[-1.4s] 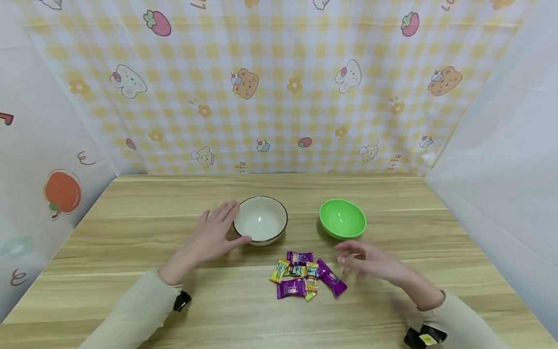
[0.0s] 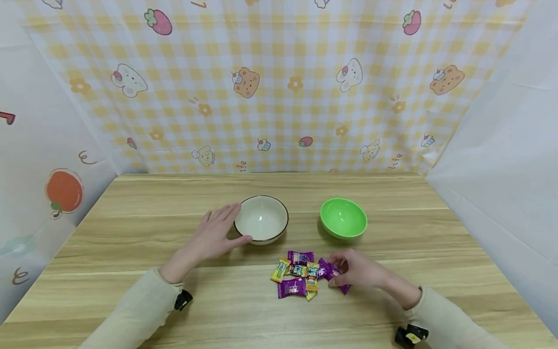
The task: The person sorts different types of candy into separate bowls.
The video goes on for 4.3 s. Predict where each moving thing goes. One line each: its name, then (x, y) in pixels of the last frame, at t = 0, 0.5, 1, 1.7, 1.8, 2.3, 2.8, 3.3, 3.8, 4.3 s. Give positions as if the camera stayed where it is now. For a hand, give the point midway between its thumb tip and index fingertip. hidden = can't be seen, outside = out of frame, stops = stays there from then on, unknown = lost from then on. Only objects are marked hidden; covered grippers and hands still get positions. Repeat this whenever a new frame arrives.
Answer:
purple wrapped candy: (338, 278) (344, 272) (344, 256) (329, 234) (325, 231) (303, 218) (284, 209) (268, 215) (258, 228) (258, 228)
right hand: (326, 280) (332, 270) (333, 255) (318, 229) (315, 225) (293, 213) (274, 205) (267, 204) (277, 210) (292, 231)

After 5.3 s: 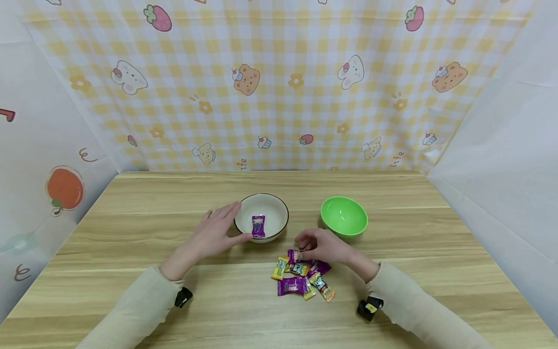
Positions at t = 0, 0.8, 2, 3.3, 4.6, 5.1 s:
purple wrapped candy: (300, 256) (302, 256) (306, 248) (303, 210) (268, 227) (268, 227)
right hand: (294, 251) (296, 259) (302, 247) (298, 208) (270, 206) (278, 209)

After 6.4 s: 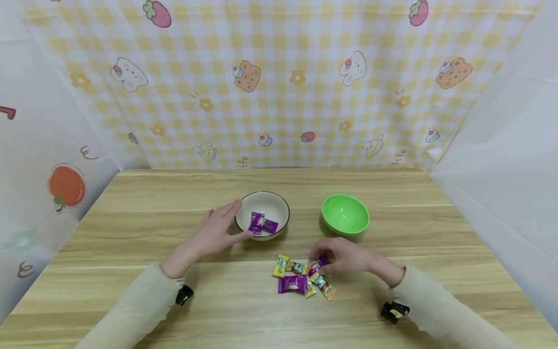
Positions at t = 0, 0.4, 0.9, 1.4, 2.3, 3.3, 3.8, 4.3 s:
purple wrapped candy: (319, 266) (319, 267) (319, 269) (322, 262) (318, 239) (290, 205) (275, 204) (270, 218)
right hand: (313, 269) (314, 272) (315, 273) (316, 266) (311, 238) (282, 202) (268, 202) (268, 202)

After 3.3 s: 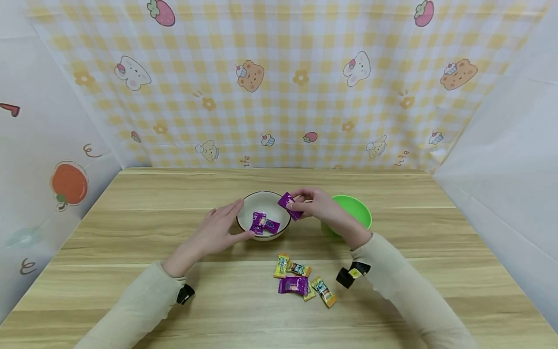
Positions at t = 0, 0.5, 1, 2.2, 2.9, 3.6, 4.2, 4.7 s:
purple wrapped candy: (292, 206) (277, 204) (272, 219) stops
purple wrapped candy: (294, 285) (294, 285) (294, 285) (294, 285) (293, 287) (292, 281) (295, 268) (301, 250)
right hand: (285, 203) (270, 202) (270, 202) (288, 265) (286, 287) (287, 286) (291, 273) (298, 252)

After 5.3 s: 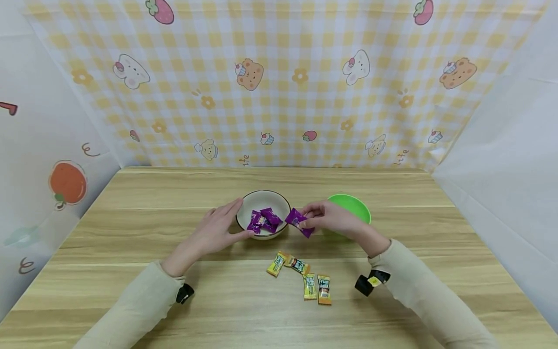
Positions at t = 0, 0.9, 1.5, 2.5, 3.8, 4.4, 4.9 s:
purple wrapped candy: (300, 222) (286, 201) (272, 212) stops
right hand: (296, 223) (281, 201) (273, 202) (309, 201) (348, 218) (348, 217) unknown

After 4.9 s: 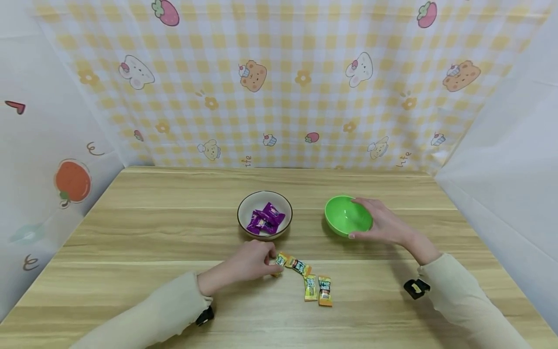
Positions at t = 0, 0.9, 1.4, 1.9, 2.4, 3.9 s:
yellow wrapped candy: (279, 263) (283, 267) (287, 268) (295, 251) (307, 234) (348, 221)
left hand: (275, 268) (279, 272) (285, 271) (290, 254) (304, 237) (332, 218)

